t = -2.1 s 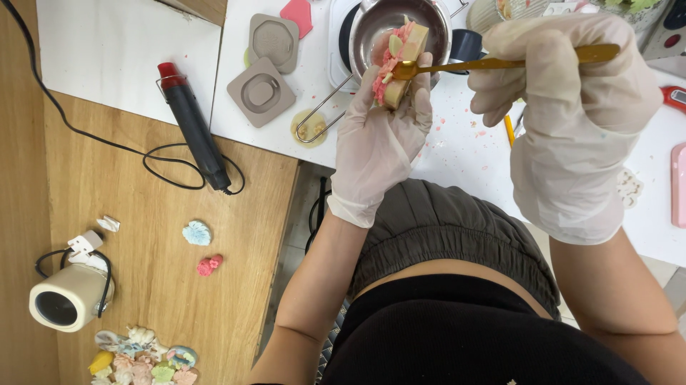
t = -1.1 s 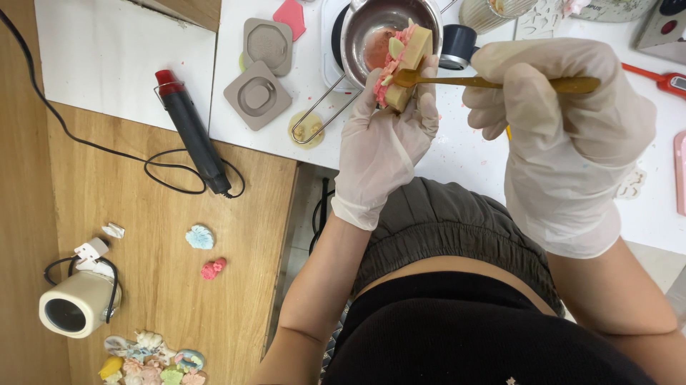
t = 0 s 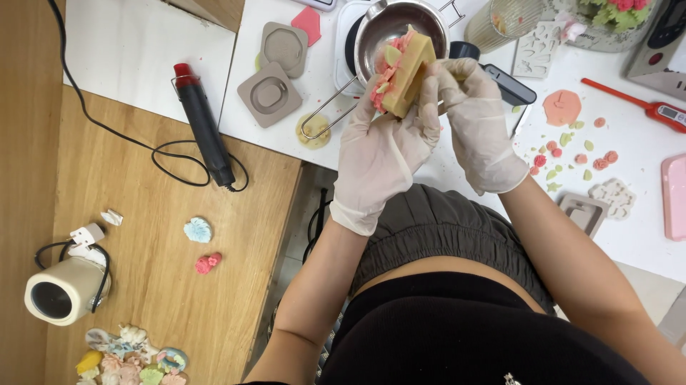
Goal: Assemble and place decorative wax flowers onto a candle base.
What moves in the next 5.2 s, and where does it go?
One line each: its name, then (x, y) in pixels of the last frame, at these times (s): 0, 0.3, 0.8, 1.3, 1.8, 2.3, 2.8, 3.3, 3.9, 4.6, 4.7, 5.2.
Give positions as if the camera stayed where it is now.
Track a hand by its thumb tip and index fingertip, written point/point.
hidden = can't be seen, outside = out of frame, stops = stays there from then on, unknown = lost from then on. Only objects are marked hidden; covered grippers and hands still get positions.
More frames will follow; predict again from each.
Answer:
wax base decorated with pink flowers: (403, 72) (406, 70) (477, 68) (580, 97) (618, 114) (622, 123) (599, 176) (592, 176) (581, 169) (574, 166) stops
left hand: (371, 83)/(403, 58) (374, 81)/(423, 57) (442, 74)/(459, 57) (569, 104)/(576, 75) (614, 137)/(592, 76) (615, 146)/(597, 76) (600, 192)/(620, 134) (596, 175)/(593, 144) (595, 170)/(584, 140) (587, 162)/(575, 139) stops
right hand: (440, 68)/(433, 71) (426, 98)/(426, 83) (574, 110)/(541, 86) outside/(635, 121) outside/(654, 137) outside/(647, 142) (672, 154)/(649, 157) (666, 154)/(642, 154) (631, 172)/(623, 144) (621, 164)/(622, 142) stops

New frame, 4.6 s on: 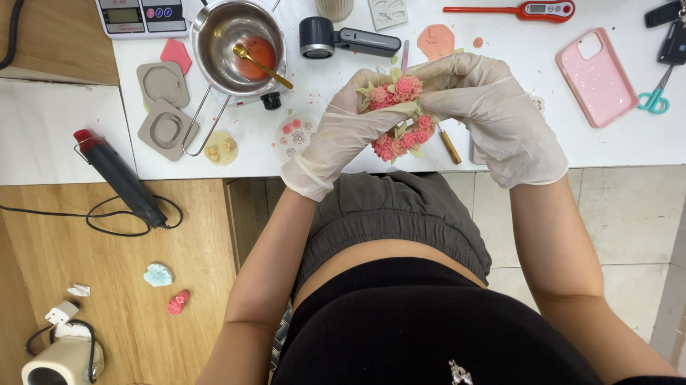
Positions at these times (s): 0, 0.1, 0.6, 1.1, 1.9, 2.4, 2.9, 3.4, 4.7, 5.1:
wax base decorated with pink flowers: (398, 114) (398, 114) (399, 115) (396, 107) (361, 106) (356, 107) (362, 109) (374, 98) (378, 86) (380, 83)
small pale green wax leaf: hidden hidden hidden hidden (415, 67) (418, 68) (405, 68) (386, 64) (371, 63) (367, 68)
left hand: (409, 106)/(399, 87) (408, 105)/(399, 87) (409, 105)/(398, 91) (395, 111)/(387, 82) (318, 90)/(355, 79) (295, 83)/(353, 75) (311, 101)/(350, 68) (329, 77)/(367, 64) (344, 71)/(369, 53) (349, 67)/(373, 49)
right hand: (424, 100)/(419, 78) (425, 99)/(420, 79) (425, 99)/(418, 79) (458, 58)/(431, 64) (431, 66)/(425, 54) (427, 67)/(422, 64) (415, 69)/(412, 63) (395, 67)/(398, 65) (381, 67)/(380, 43) (374, 72)/(375, 56)

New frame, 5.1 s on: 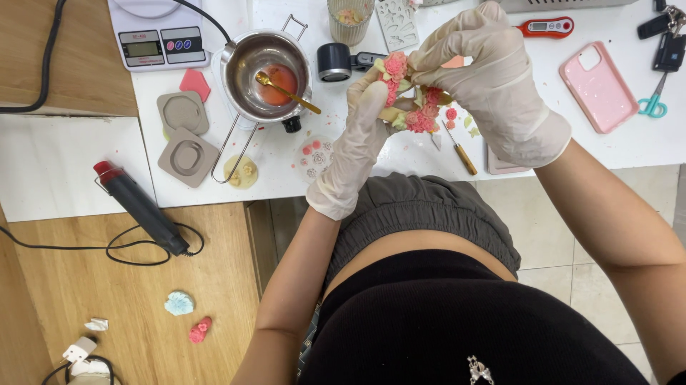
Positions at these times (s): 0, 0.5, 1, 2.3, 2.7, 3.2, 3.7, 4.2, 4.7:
wax base decorated with pink flowers: (411, 94) (416, 95) (417, 97) (415, 107) (387, 138) (386, 133) (374, 119) stops
small pale green wax leaf: (407, 79) (432, 60) (421, 69) (421, 77) (454, 87) (460, 95) (462, 99) (455, 99) (456, 97)
left hand: (381, 81)/(400, 64) (383, 85)/(408, 66) (388, 85)/(407, 70) (386, 95)/(409, 79) (358, 103)/(385, 115) (374, 96)/(376, 114) (369, 100)/(349, 103) (452, 85)/(450, 95) (445, 88)/(450, 95)
right hand: (414, 82)/(415, 67) (442, 59)/(448, 39) (426, 69)/(428, 66) (434, 76)/(431, 71) (467, 81)/(452, 77) (473, 96)/(466, 94) (474, 99)/(464, 103) (464, 102)/(458, 102) (467, 96)/(459, 105)

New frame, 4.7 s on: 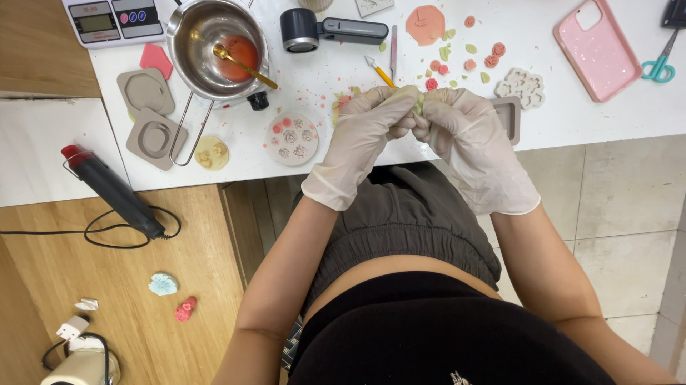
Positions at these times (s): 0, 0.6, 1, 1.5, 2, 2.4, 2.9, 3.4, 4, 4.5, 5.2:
small pale green wax leaf: (418, 105) (421, 86) (425, 90) (400, 82) (343, 120) (334, 140) hidden hidden hidden hidden hidden
wooden-handled craft tool: (444, 135) (444, 135) (444, 135) (444, 135) (401, 121) (369, 110) hidden hidden hidden hidden hidden
left hand: (405, 94)/(413, 100) (407, 86)/(410, 83) (410, 88)/(415, 85) (393, 84)/(400, 83) (345, 122)/(343, 119) (336, 142)/(332, 139) (349, 129)/(345, 126) (349, 113)/(339, 107) (344, 109)/(343, 90) (351, 112)/(339, 86) (349, 115)/(339, 85)
right hand: (428, 105)/(420, 116) (447, 89)/(435, 89) (442, 90)/(436, 97) (445, 83)/(441, 71) (398, 101)/(391, 106) (365, 108)/(366, 114) (359, 110)/(365, 109) stops

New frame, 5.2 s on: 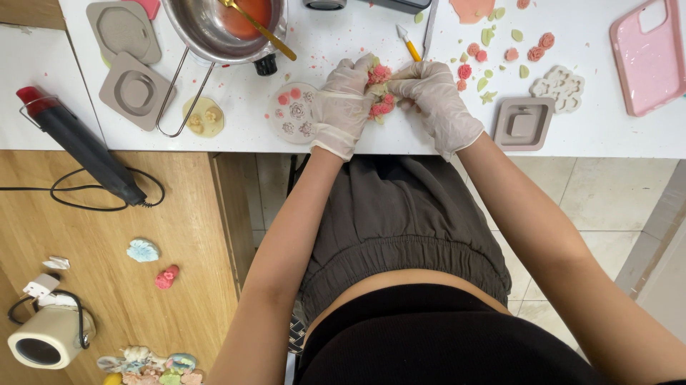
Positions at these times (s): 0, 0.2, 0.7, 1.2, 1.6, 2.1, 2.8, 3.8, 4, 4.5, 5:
small pale green wax leaf: hidden hidden hidden hidden hidden hidden hidden (300, 122) (306, 138) (264, 50) (261, 5)
wooden-handled craft tool: hidden hidden (444, 101) (465, 111) (481, 119) stops
left hand: (375, 92)/(369, 54) (378, 87)/(366, 52) (362, 92)/(353, 59) (337, 111)/(321, 79) (328, 134)/(316, 109) (322, 135)/(314, 120) (316, 140)/(310, 125) (293, 131)/(304, 118) (305, 139)/(311, 126) (272, 141)/(274, 125) (227, 168)/(233, 154)
right hand: (391, 85)/(393, 81) (400, 77)/(402, 77) (393, 87)/(396, 76) (436, 87)/(436, 89) (378, 80)/(393, 84) (432, 66)/(438, 67) (437, 84)/(445, 81) (299, 140)/(304, 127) (306, 149)/(308, 143) (272, 57)/(278, 50) (269, 3)/outside

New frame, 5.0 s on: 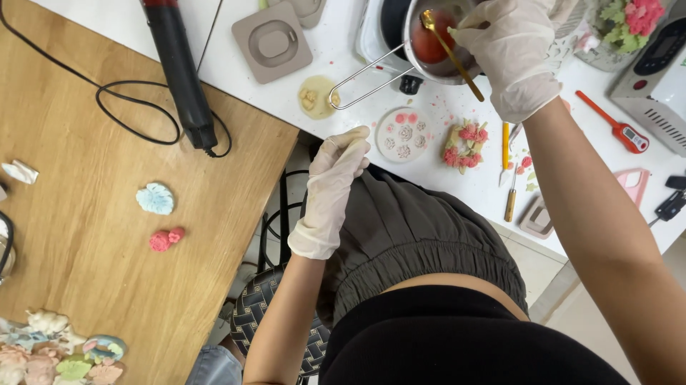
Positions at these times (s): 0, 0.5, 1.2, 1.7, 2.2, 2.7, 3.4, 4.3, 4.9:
small pale green wax leaf: (451, 31) (439, 37) (557, 46) (490, 153) (476, 149) (473, 150) (473, 147) hidden hidden
left hand: (361, 145)/(364, 135) (352, 145)/(354, 136) (375, 149)/(379, 139) (463, 154)/(469, 133) (468, 149)/(480, 121) (468, 148)/(478, 118) (464, 146)/(473, 120) (472, 145)/(482, 111) (475, 146)/(482, 111)
right hand: (461, 34)/(463, 27) (457, 40)/(461, 31) (570, 52)/(563, 54) (497, 159)/(494, 160) (481, 153)/(481, 155) (479, 150)/(481, 154) (478, 147)/(479, 152) (498, 150)/(490, 154) (506, 152)/(515, 152)

